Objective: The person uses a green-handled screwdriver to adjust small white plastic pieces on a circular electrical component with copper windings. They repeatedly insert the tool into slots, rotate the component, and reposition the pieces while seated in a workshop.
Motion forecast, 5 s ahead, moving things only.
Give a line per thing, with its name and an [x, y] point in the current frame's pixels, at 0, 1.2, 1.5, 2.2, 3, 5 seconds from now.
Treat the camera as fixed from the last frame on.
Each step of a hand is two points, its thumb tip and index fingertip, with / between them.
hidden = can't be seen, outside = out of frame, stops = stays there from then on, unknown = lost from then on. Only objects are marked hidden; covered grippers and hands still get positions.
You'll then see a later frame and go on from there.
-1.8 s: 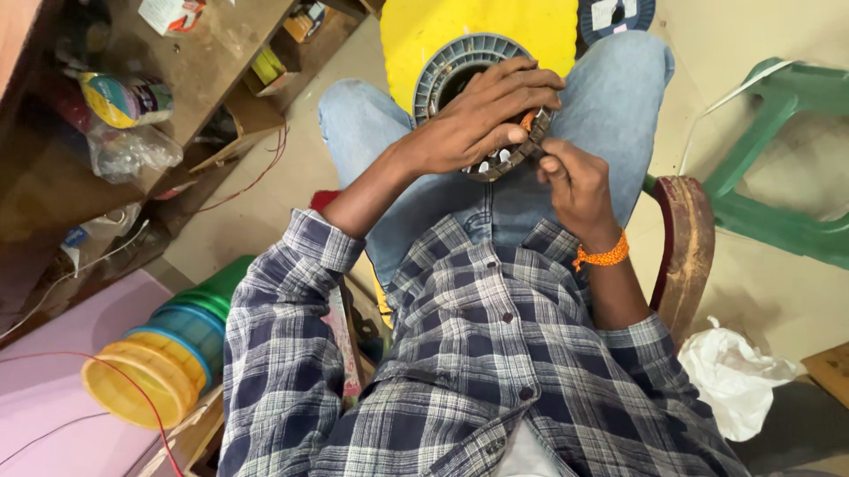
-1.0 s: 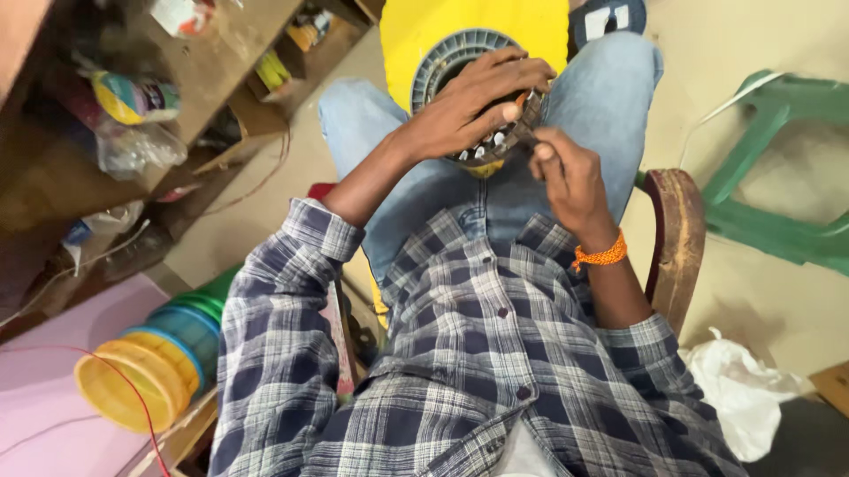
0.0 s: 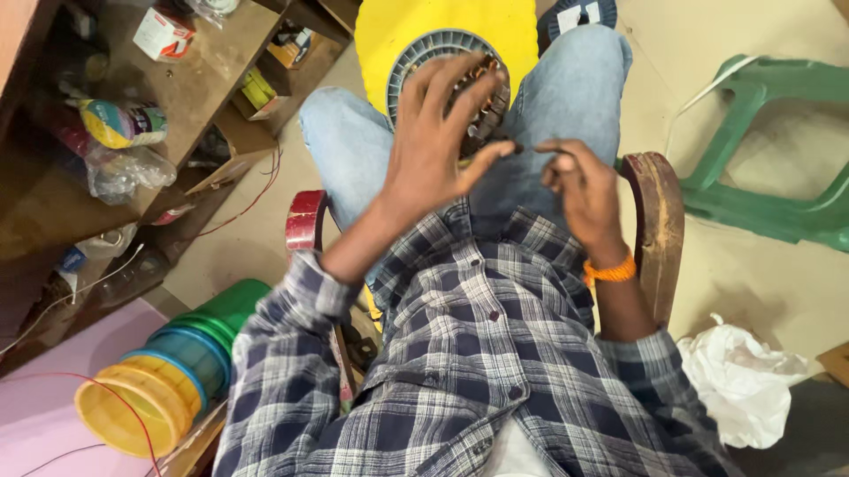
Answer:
circular stator with copper windings: [467, 103] [468, 118] [471, 115] [475, 115] [480, 115] [449, 53]
green-handled screwdriver: hidden [626, 178] [555, 155] [531, 170] [535, 164] hidden
left hand: [507, 149]/[494, 74] [464, 165]/[459, 113] [468, 158]/[466, 119] [470, 156]/[472, 119] [478, 155]/[478, 122] outside
right hand: [560, 151]/[541, 145] [621, 198]/[616, 169] [518, 162]/[548, 128] [506, 173]/[493, 165] [494, 162]/[488, 149] unknown

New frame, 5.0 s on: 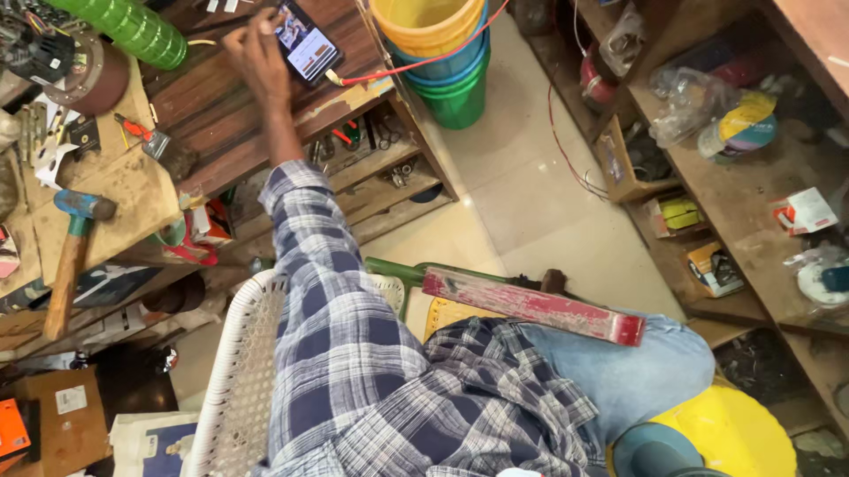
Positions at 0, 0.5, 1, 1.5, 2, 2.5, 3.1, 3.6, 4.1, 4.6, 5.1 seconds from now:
circular stator with copper windings: [696, 473] [696, 473] [696, 473] [696, 473] outside outside outside outside outside outside outside
left hand: outside [311, 1]/outside outside outside outside outside outside outside outside outside outside

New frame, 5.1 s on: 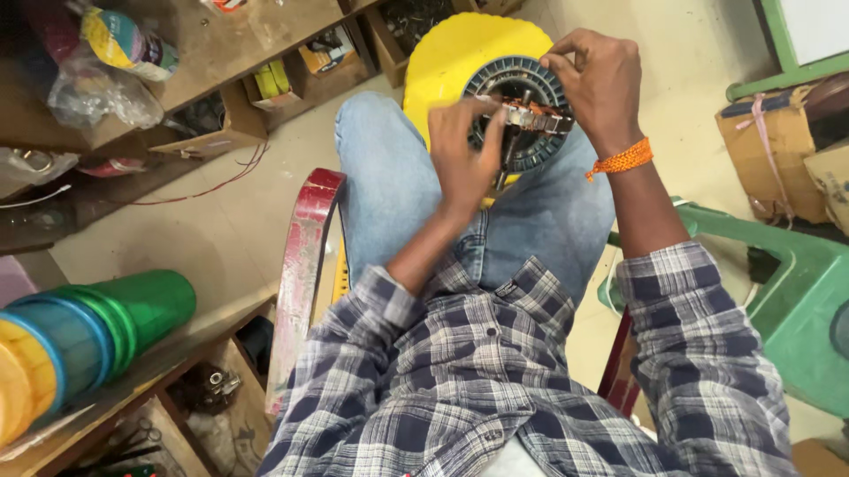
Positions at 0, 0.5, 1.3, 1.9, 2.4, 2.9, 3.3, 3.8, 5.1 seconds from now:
left hand: [499, 118]/[491, 110] [519, 101]/[523, 6] [520, 107]/[558, 68] [533, 143]/[538, 104] [536, 133]/[530, 98] [529, 119]/[517, 73] [538, 84]/outside [510, 111]/[523, 26] [537, 125]/[524, 100]
right hand: [548, 58]/[556, 52] [555, 83]/[564, 80] [507, 145]/[512, 152] [558, 159]/[564, 157] [552, 120]/[567, 122] [542, 79]/[560, 80] [542, 62]/[561, 63] [515, 133]/[521, 143] [571, 78]/[576, 84]

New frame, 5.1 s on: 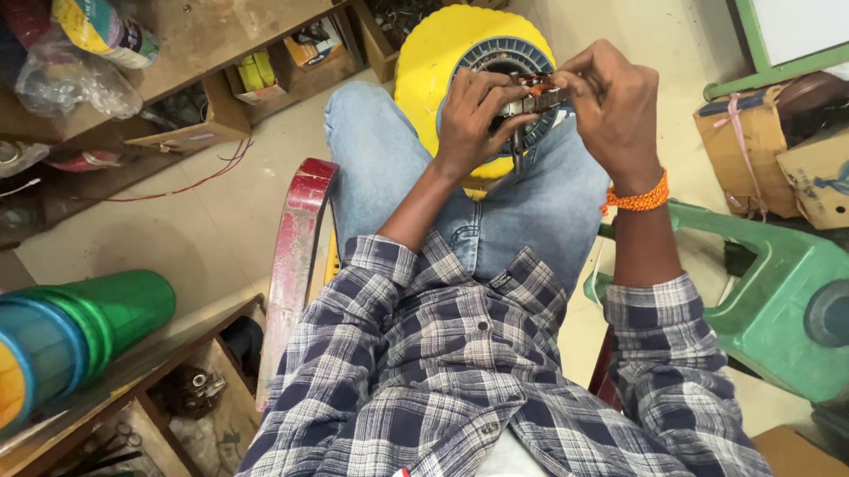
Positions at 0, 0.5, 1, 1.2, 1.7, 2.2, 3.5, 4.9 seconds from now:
left hand: [532, 117]/[520, 91] [534, 71]/[541, 53] [502, 94]/[510, 89] [506, 88]/[511, 86] [532, 133]/[542, 82] [529, 121]/[524, 94] [506, 97]/[515, 89] [535, 78]/[544, 70]
right hand: [568, 69]/[573, 75] [539, 42]/[555, 42] [510, 126]/[513, 134] [512, 138]/[513, 144] [556, 158]/[550, 155] [596, 59]/[599, 71] [514, 141]/[518, 148] [533, 51]/[543, 47]

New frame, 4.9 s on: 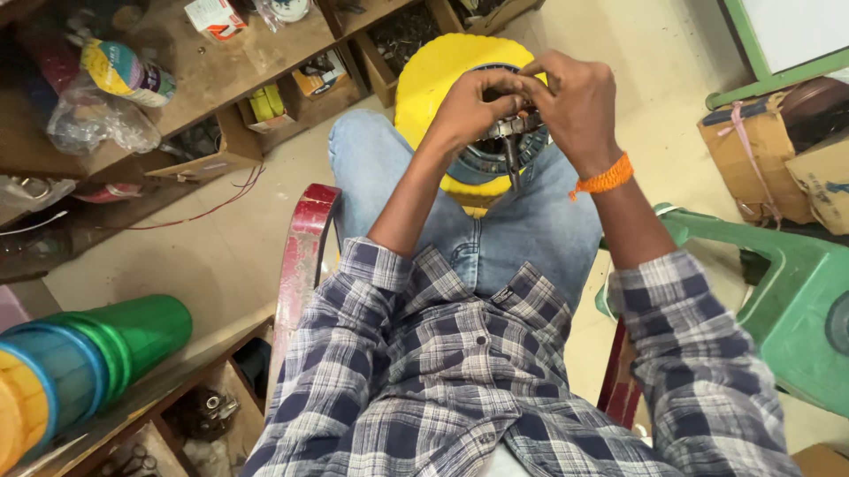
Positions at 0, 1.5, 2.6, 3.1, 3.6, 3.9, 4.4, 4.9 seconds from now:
left hand: [525, 101]/[533, 93] [519, 144]/[510, 121] [494, 122]/[502, 111] [520, 150]/[517, 115] [512, 151]/[518, 116] [521, 116]/[523, 104] [496, 134]/[503, 123] [489, 132]/[498, 124]
right hand: [521, 76]/[529, 72] [538, 106]/[550, 107] [504, 157]/[510, 160] [561, 142]/[564, 140] [525, 105]/[532, 100] [518, 94]/[532, 87] [502, 159]/[508, 159] [496, 161]/[499, 160]

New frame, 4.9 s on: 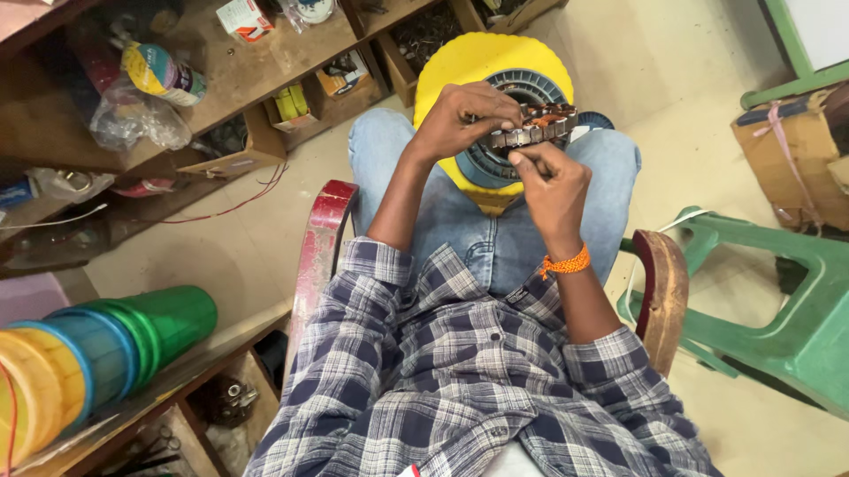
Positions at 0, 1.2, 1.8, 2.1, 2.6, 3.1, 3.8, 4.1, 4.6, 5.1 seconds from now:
left hand: [510, 127]/[519, 118] [539, 148]/[532, 122] [543, 116]/[531, 93] [527, 120]/[534, 113] [522, 124]/[531, 113] [543, 146]/[532, 120] [545, 129]/[529, 101] [542, 110]/[548, 100] [525, 119]/[534, 110] [543, 149]/[534, 122]
right hand: [516, 156]/[519, 155] [566, 113]/[573, 114] [540, 86]/[551, 80] [547, 119]/[557, 115] [531, 161]/[533, 169] [608, 149]/[613, 152] [539, 81]/[550, 78] [548, 92]/[562, 89] [535, 164]/[537, 172] [588, 131]/[594, 129]

